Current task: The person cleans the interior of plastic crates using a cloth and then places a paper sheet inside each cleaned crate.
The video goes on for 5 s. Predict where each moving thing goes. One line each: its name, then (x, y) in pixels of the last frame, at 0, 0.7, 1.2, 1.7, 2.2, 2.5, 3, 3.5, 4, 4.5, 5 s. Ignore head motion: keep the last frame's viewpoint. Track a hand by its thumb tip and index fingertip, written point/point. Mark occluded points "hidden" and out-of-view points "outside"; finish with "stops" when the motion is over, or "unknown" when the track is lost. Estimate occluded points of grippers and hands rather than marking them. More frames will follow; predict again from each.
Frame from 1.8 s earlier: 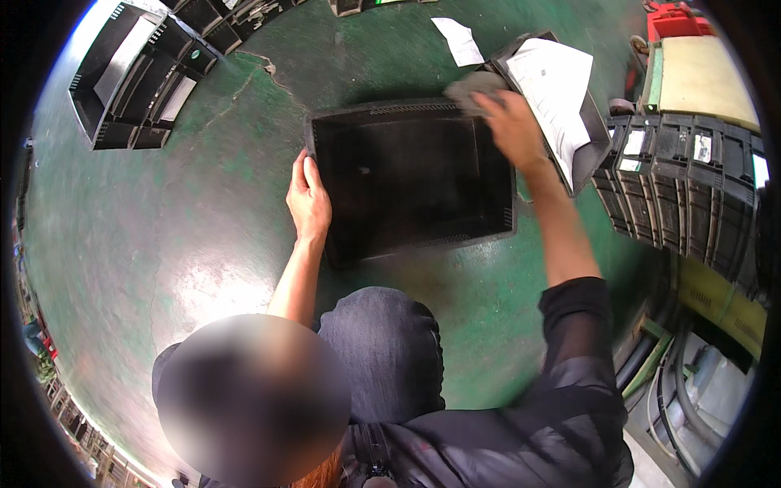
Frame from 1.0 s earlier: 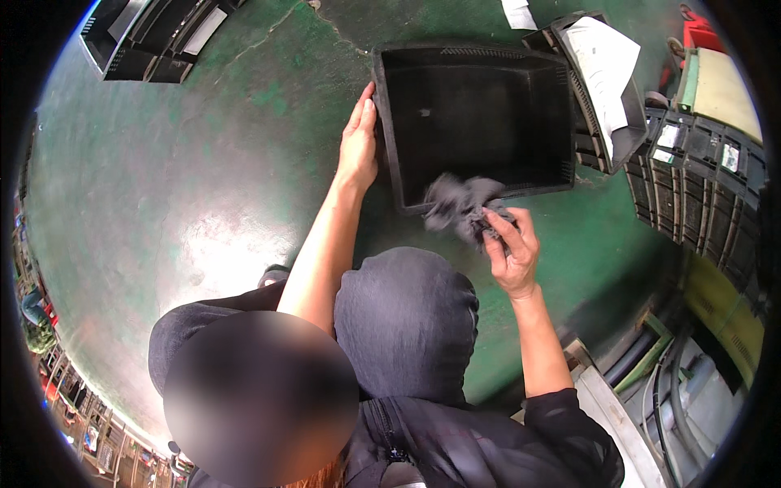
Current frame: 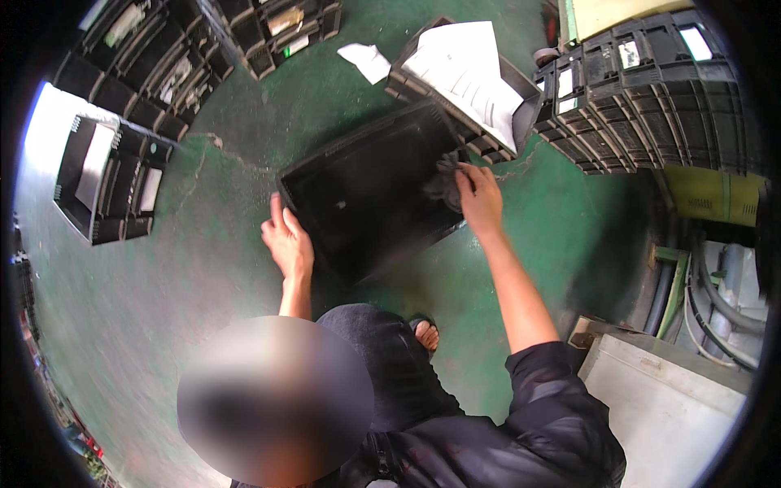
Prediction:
black plastic crate: (376, 189) (374, 196) (374, 196) (374, 196) (374, 196) (374, 196) (374, 196) (373, 191) (100, 227) (46, 196) (43, 203)
grey cleaning cloth: (447, 182) (295, 199) (298, 253) (254, 231) (197, 218) (172, 238) (175, 229) (161, 240) (174, 344) (55, 327) (56, 317)
black crate of paper sheets: (466, 91) (505, 159) (533, 260) stops
white paper sheet: (464, 67) (509, 140) (557, 248) (608, 262) (509, 176) (383, 175) (369, 199) (369, 197) (117, 219) (60, 183) (54, 188)
left hand: (288, 213)/(274, 199) (242, 206)/(264, 200) (248, 243)/(260, 226) (194, 234)/(218, 209) (141, 236)/(158, 202) (114, 270)/(127, 232) (122, 252)/(137, 223) (145, 258)/(153, 236) (179, 364)/(151, 309) (60, 338)/(53, 315) (59, 327)/(56, 304)
right hand: (460, 173)/(460, 163) (479, 225)/(489, 224) (586, 249)/(588, 259) (635, 254)/(633, 267) (433, 202)/(449, 192) (353, 235)/(362, 224) (365, 211)/(366, 170) (443, 140)/(453, 126) (190, 141)/(206, 132) (77, 148)/(85, 155) (67, 159)/(97, 152)

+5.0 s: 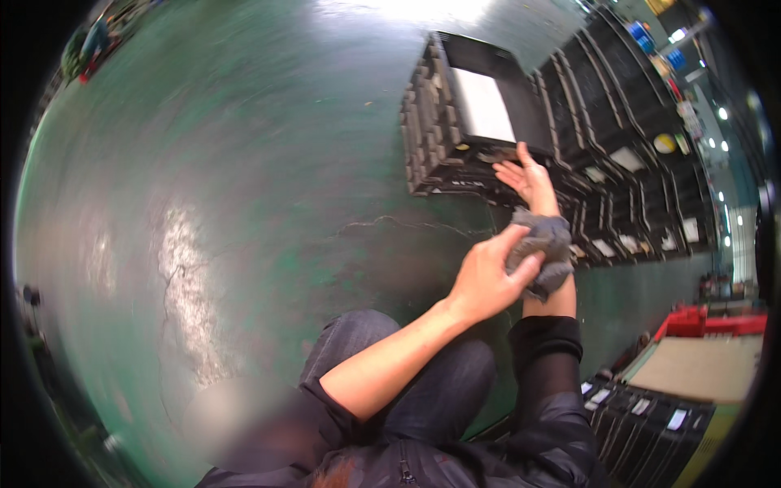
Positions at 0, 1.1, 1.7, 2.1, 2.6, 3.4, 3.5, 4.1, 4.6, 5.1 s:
black plastic crate: (486, 100) (495, 119) stops
grey cleaning cloth: (541, 253) (531, 309) (530, 324) (610, 416) (605, 464) (505, 374) (498, 376) (493, 364) (567, 374) (567, 374)
white paper sheet: (483, 105) (498, 111) stops
scuffed black plastic crate: hidden (686, 454) (690, 445) (675, 467) (653, 487) (611, 382) (602, 383) (611, 389) (636, 384) (566, 282)
black crate with white label: hidden (674, 450) (674, 447) (662, 464) (649, 480) (592, 415) (583, 413) (610, 412) stops
plain black plastic crate: hidden (657, 447) (656, 442) (645, 456) (634, 467) (537, 401) (529, 401) (557, 396) stops
white label piece: hidden (679, 411) (675, 418) (663, 434) (628, 467) (547, 366) (537, 369) hidden hidden hidden
left hand: (538, 258)/(528, 232) (548, 305)/(543, 293) (553, 322)/(538, 305) (627, 408)/(624, 408) (629, 458)/(623, 454) (529, 358)/(531, 353) (522, 362)/(524, 357) (521, 369)/(509, 360) (592, 374)/(603, 342) (539, 284)/(527, 267)
right hand: (524, 143)/(508, 157) (662, 432)/(648, 430) (655, 443)/(646, 445) (639, 462)/(631, 461) outside (525, 407)/(525, 404) (517, 407)/(516, 404) (579, 402)/(592, 400) (680, 393)/(673, 386) (651, 308)/(642, 292)

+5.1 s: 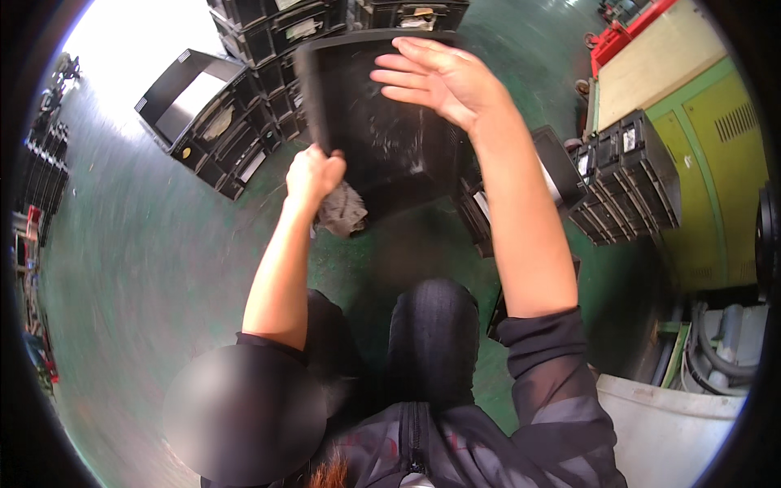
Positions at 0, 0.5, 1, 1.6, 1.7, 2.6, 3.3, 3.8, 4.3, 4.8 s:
grey cleaning cloth: (340, 210) (367, 204) (407, 269) (386, 197) (382, 202) (398, 213) (386, 210) (393, 238) (407, 208) (447, 237)
scuffed black plastic crate: (381, 122) (375, 127) (370, 209) (367, 209) (382, 223) (392, 231) (395, 230) (396, 230) stops
black crate with white label: (543, 177) (543, 177) (533, 181) (524, 182) stops
plain black plastic crate: (478, 226) (482, 210) (484, 199) (491, 213) stops
left hand: (342, 154)/(323, 155) (348, 171)/(361, 177) (393, 242)/(407, 255) (311, 205)/(274, 190) (325, 232)/(304, 212) (331, 226)/(318, 215) (331, 226)/(322, 216) (333, 225)/(324, 216) (338, 226)/(322, 216) (340, 227)/(323, 212)
right hand: (422, 40)/(406, 42) (460, 165)/(470, 157) (478, 219)/(492, 211) (420, 207)/(414, 193) (394, 223)/(388, 198) (402, 216)/(400, 204) (364, 216)/(364, 208) (399, 242)/(394, 240) (412, 207)/(413, 204) (442, 255)/(442, 258)

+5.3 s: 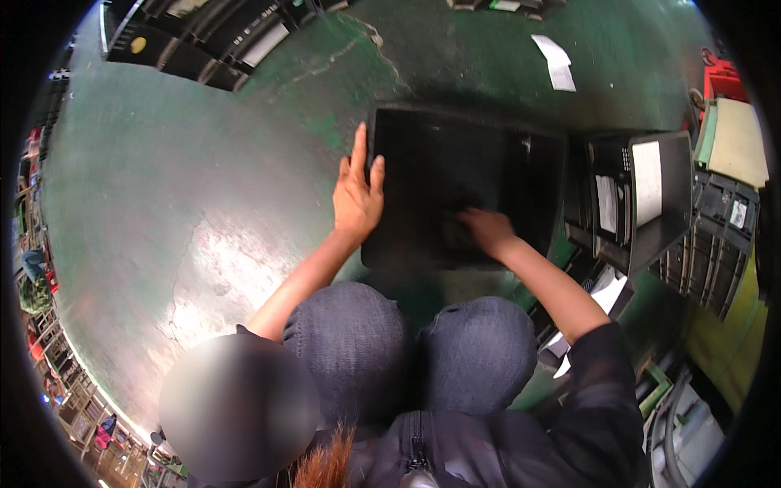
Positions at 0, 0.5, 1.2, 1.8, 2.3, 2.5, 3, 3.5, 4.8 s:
grey cleaning cloth: (459, 227) (331, 91) (545, 156) (461, 202) (343, 268) (313, 237) (615, 243) (513, 348) hidden
scuffed black plastic crate: (464, 189) (451, 182) (461, 184) (459, 197) (459, 207) (457, 201) (455, 214) (464, 126) (451, 156)
white paper sheet: (604, 296) (604, 296) (604, 296) (604, 296) (604, 296) (604, 296) (604, 296) (604, 296) (741, 242)
left hand: (377, 160)/(357, 125) (385, 163)/(362, 130) (387, 159)/(366, 124) (393, 157)/(376, 121) (372, 153)/(375, 134) (347, 150)/(380, 144) (400, 281)/(404, 251) (341, 81)/(342, 94) (384, 195)/(348, 195)
right hand: (471, 224)/(456, 216) (391, 107)/(388, 92) (562, 154)/(568, 142) (516, 273)/(519, 258) (381, 254)/(369, 249) (352, 219)/(349, 202) (653, 215)/(643, 196) (505, 323)/(518, 313) (675, 292)/(685, 281)

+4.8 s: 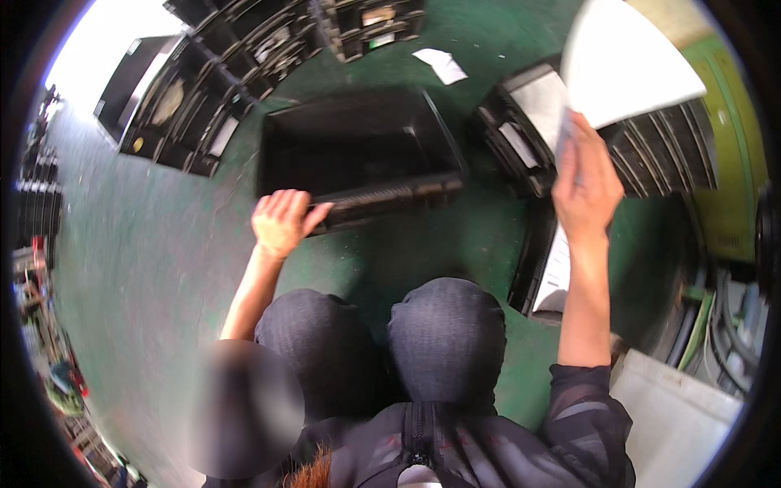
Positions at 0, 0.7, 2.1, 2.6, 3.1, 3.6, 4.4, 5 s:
scuffed black plastic crate: (360, 159) (366, 190) (96, 106) (100, 91) (103, 76) (122, 85) stops
black crate with white label: (537, 120) (537, 120) (537, 120) (537, 120) (537, 120) (572, 118) (414, 91) (341, 122)
white paper sheet: (622, 67) (368, 191) (102, 108) (101, 89) (106, 71) hidden hidden hidden
white label piece: (517, 145) (517, 145) hidden hidden hidden hidden (379, 135) (342, 126)
left hand: (323, 200)/(298, 208) (329, 245)/(317, 228) (147, 259)/(146, 245) (172, 274)/(175, 262) (181, 273)/(185, 262) (201, 293)/(206, 286) (342, 61)/(260, 12) (255, 105)/(245, 144)
right hand: (571, 143)/(572, 128) (360, 226)/(371, 209) (110, 170)/(112, 142) (97, 132)/(103, 109) (95, 139)/(97, 102) (506, 139)/(536, 113) (457, 165)/(472, 129) (386, 115)/(390, 108)

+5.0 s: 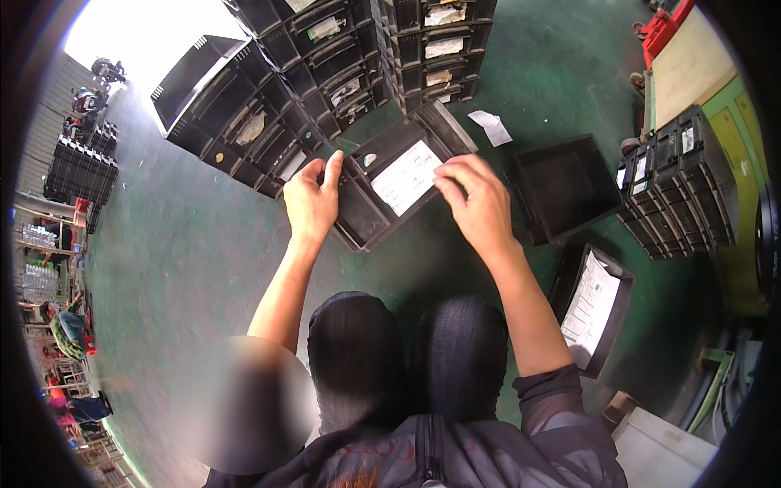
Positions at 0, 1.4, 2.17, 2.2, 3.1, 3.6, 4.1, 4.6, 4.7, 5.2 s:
black crate with white label: (403, 177) (343, 181) (382, 179) (390, 179) (439, 200) (435, 190) (422, 161) (421, 147) (420, 147) (426, 146)
white label piece: (403, 181) (368, 187) (492, 117) (515, 123) (596, 319) (591, 320) hidden hidden hidden hidden
left hand: (338, 153)/(324, 181) (310, 179)/(312, 201) (365, 167)/(360, 144) (366, 169)/(359, 145) (373, 178)/(357, 147) (365, 173)/(352, 143) (346, 160)/(345, 137) (360, 174)/(354, 147) (360, 173)/(352, 148) (385, 182)/(364, 150)
right hand: (438, 181)/(442, 175) (384, 210)/(385, 198) (515, 120)/(519, 116) (538, 134)/(541, 131) (601, 323)/(605, 306) (603, 324)/(601, 320) (535, 184)/(535, 168) (481, 126)/(488, 119) (488, 119)/(500, 107) (495, 142)/(497, 134)

